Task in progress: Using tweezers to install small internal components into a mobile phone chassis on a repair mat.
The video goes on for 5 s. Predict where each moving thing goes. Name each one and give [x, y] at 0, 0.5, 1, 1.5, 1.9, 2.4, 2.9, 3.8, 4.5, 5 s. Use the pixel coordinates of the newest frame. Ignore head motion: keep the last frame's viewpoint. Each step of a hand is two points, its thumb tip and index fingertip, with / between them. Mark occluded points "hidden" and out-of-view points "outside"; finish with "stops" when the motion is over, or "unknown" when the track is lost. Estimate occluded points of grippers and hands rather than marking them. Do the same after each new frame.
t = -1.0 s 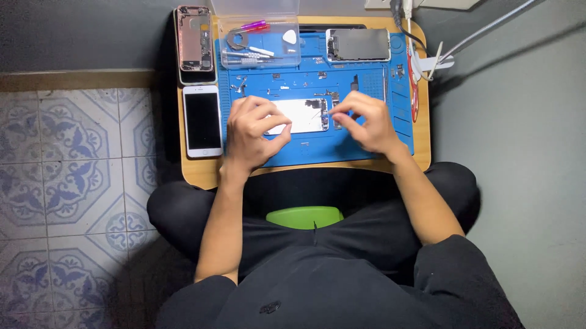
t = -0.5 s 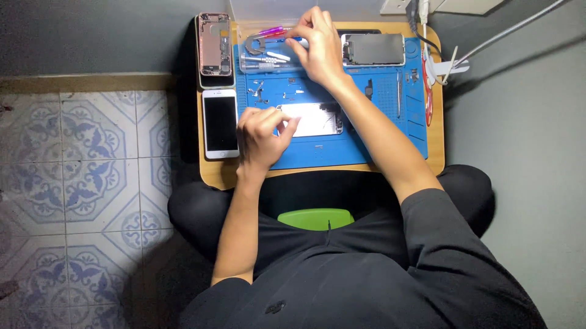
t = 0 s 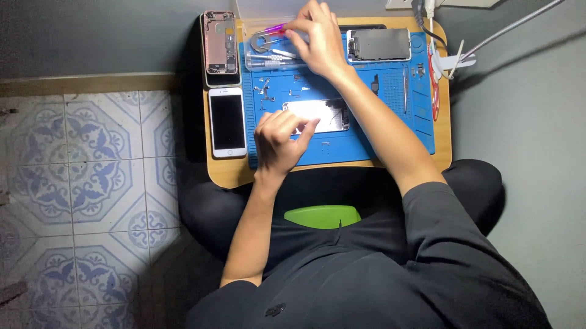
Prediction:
small blue screwdriver: [278, 35] [289, 42] stops
left hand: [320, 119]/[306, 132] [389, 188]/[394, 197] [444, 161]/[441, 167] [373, 161]/[383, 138] [382, 158]/[383, 143] [346, 144]/[373, 129] [325, 143]/[361, 113] [380, 148]/[370, 157] [370, 162]/[356, 173] [370, 144]/[366, 160]
right hand: [286, 32]/[285, 27] [344, 147]/[324, 176] [357, 138]/[340, 157] [362, 142]/[352, 152] [339, 141]/[334, 148] [332, 138]/[335, 141] [330, 149]/[330, 139] [422, 129]/[356, 125] [427, 150]/[353, 154] [405, 134]/[348, 139]

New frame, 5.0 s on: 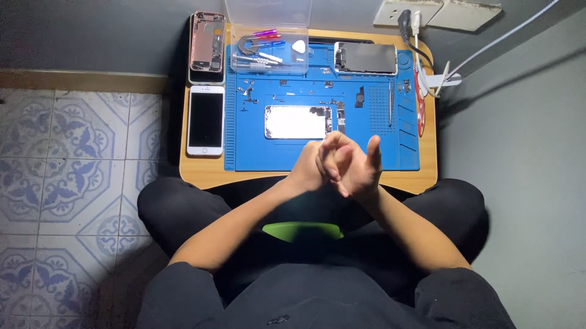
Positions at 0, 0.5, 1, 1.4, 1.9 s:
left hand: [347, 151]/[342, 169] [342, 199]/[339, 116] [348, 209]/[365, 185] [310, 140]/[332, 184] [345, 210]/[377, 175]
right hand: [380, 139]/[323, 143] [343, 199]/[330, 134] [336, 191]/[310, 148] [322, 182]/[308, 143] [329, 180]/[326, 144]

